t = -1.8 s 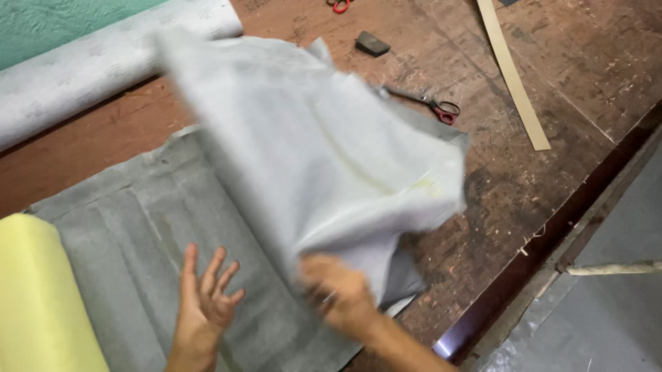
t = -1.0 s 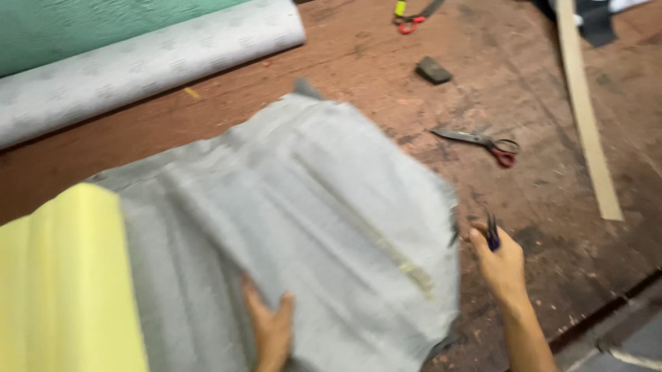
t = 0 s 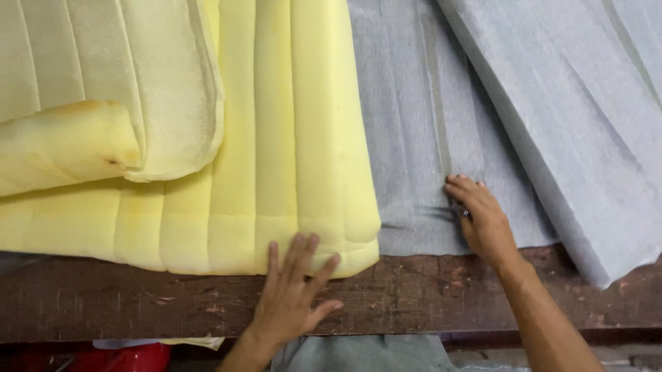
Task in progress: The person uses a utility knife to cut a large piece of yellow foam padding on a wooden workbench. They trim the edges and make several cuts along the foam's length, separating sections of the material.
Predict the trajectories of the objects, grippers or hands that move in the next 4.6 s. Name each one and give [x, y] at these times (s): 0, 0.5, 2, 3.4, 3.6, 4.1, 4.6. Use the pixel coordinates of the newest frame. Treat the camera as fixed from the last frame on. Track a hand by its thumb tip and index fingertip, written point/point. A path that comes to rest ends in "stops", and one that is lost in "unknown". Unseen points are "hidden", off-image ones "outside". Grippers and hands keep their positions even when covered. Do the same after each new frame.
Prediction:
yellow foam padding: [191, 134] [191, 134] [191, 134] [219, 160] stops
small blue thread snips: [464, 212] [411, 225] [397, 221] [382, 277] [382, 281] stops
left hand: [337, 297]/[329, 252] [351, 258]/[352, 248] [341, 273]/[360, 252] [363, 268]/[363, 258] [363, 277]/[364, 269] [363, 269]/[362, 262] [363, 271]/[361, 262]
right hand: [458, 201]/[446, 186] [399, 211]/[399, 202] [380, 221]/[394, 201] [376, 283]/[388, 268] [376, 284]/[386, 271] [377, 285]/[385, 272] [371, 287]/[382, 270]

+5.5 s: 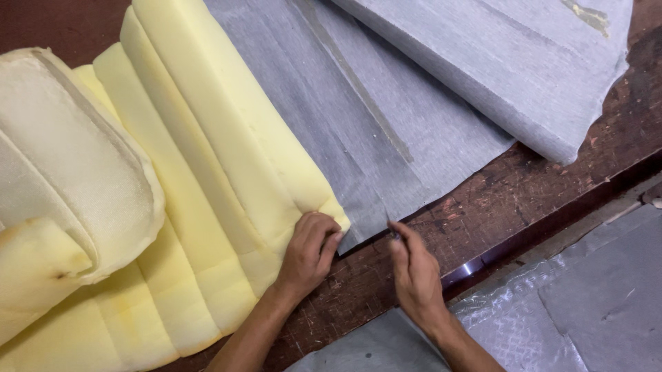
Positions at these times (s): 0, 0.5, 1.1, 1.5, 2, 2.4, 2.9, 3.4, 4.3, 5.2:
yellow foam padding: [160, 194] [157, 193] [154, 189] [159, 193] [161, 194] [159, 193] [158, 190] [158, 189] [153, 187] [152, 183]
small blue thread snips: [394, 229] [383, 227] [379, 234] [362, 249] [360, 243] [365, 245] [359, 240] [367, 243] [362, 238] [359, 236]
left hand: [344, 234]/[339, 228] [344, 238]/[339, 223] [339, 236]/[328, 227] [338, 232]/[326, 228] [338, 233]/[328, 227] [323, 223]/[319, 221] [329, 229]/[323, 225] [311, 221]/[312, 213] [294, 217]/[298, 210] [291, 226]/[295, 219]
right hand: [394, 242]/[394, 224] [362, 233]/[376, 233] [368, 237]/[376, 226] [357, 259]/[367, 232] [357, 252]/[365, 229] [359, 251]/[365, 229] [355, 249]/[363, 223] [361, 248]/[366, 227] [355, 243]/[361, 219] [354, 243]/[360, 218]

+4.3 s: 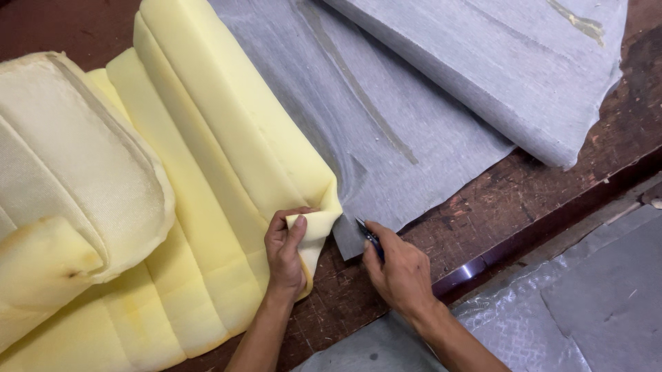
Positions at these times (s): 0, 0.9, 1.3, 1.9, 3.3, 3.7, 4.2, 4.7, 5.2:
yellow foam padding: [165, 191] [164, 187] [166, 188] [169, 189] [164, 190] [166, 191] [167, 194] [164, 194] [153, 198]
small blue thread snips: [370, 239] [367, 236] [361, 232] [385, 241] [361, 221] [354, 218] [357, 220] [361, 225] [360, 215]
left hand: [303, 219]/[307, 212] [300, 228]/[304, 221] [306, 232]/[311, 224] [291, 241]/[291, 234] [340, 218]/[330, 216] [342, 221]/[333, 218] [335, 222]/[328, 218] stops
right hand: [363, 243]/[369, 220] [363, 243]/[367, 219] [358, 242]/[363, 216] [379, 245]/[383, 224] [358, 228]/[359, 206] [357, 227]/[356, 208] [359, 231]/[359, 210] [360, 232]/[356, 214] [359, 222]/[356, 208]

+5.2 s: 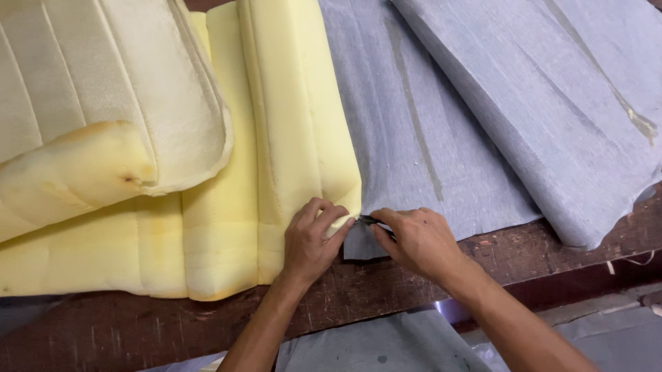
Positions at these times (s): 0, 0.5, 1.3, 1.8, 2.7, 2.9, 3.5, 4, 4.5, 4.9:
yellow foam padding: [197, 139] [184, 137] [187, 160] [178, 169] [168, 167] [155, 169] [160, 157] [166, 154] [170, 151] [177, 154]
small blue thread snips: [375, 224] [364, 220] [364, 219] [357, 220] [356, 222] [382, 211] [363, 233] [355, 228] [357, 232] [359, 233]
left hand: [351, 222]/[344, 214] [349, 219]/[342, 211] [342, 219]/[337, 214] [332, 214]/[327, 210] [333, 217]/[331, 207] [343, 225]/[341, 212] [346, 216]/[340, 211] stops
right hand: [373, 230]/[373, 216] [371, 225]/[377, 220] [366, 225]/[368, 215] [360, 223]/[369, 216] [365, 224]/[375, 216] [377, 221]/[381, 208] [364, 248]/[370, 215] [357, 243]/[365, 217] stops

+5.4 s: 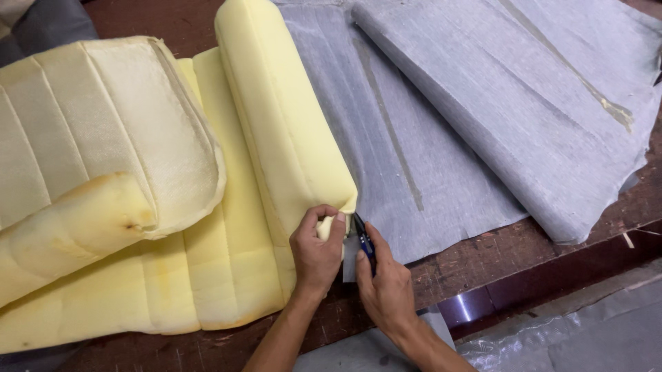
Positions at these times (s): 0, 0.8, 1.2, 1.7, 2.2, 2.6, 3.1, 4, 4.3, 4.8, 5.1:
small blue thread snips: [363, 237] [366, 240] [365, 232] [360, 219] [354, 206] [346, 209] [343, 215] [341, 207] [339, 211] [361, 207] [349, 205]
left hand: [341, 215]/[337, 213] [353, 225]/[346, 220] [357, 229]/[350, 225] [350, 235]/[344, 232] [331, 230]/[325, 226] [352, 221]/[322, 207] [322, 216]/[314, 214] [328, 215]/[318, 215] [319, 210]/[310, 211] [334, 211]/[325, 198] [317, 200]/[312, 196]
right hand: [362, 253]/[373, 223] [364, 256]/[376, 223] [360, 245]/[375, 213] [356, 230]/[369, 198] [348, 216]/[359, 187] [347, 227]/[353, 200] [349, 234]/[353, 206] [341, 218]/[350, 195] [343, 226]/[349, 204] [358, 217]/[365, 195] [357, 209]/[342, 207]

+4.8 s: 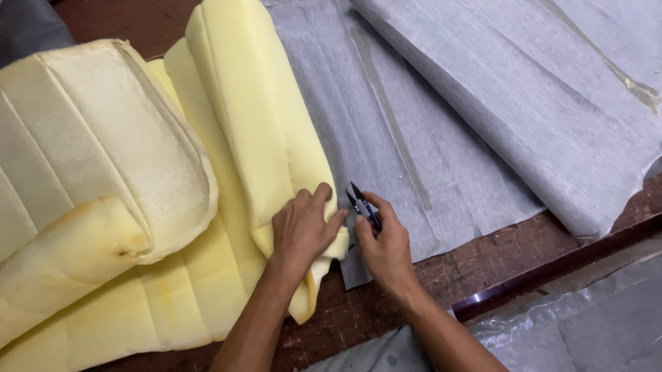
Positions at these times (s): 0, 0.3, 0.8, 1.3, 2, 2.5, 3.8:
yellow foam padding: [181, 191] [175, 183] [173, 181] [175, 177] [174, 177] [168, 175] [157, 180]
small blue thread snips: [363, 208] [351, 205] [344, 216] [341, 211] [339, 210] [333, 197] [331, 187]
left hand: [335, 213]/[326, 199] [317, 201]/[312, 198] [320, 201]/[313, 197] [323, 203]/[314, 198] [316, 201]/[308, 198] [315, 203]/[306, 198] [305, 208]/[297, 203]
right hand: [360, 218]/[367, 194] [359, 210]/[343, 208] [354, 215]/[333, 220] [349, 207]/[336, 216] [350, 208]/[331, 215] [343, 193]/[326, 200] [338, 182]/[322, 188]

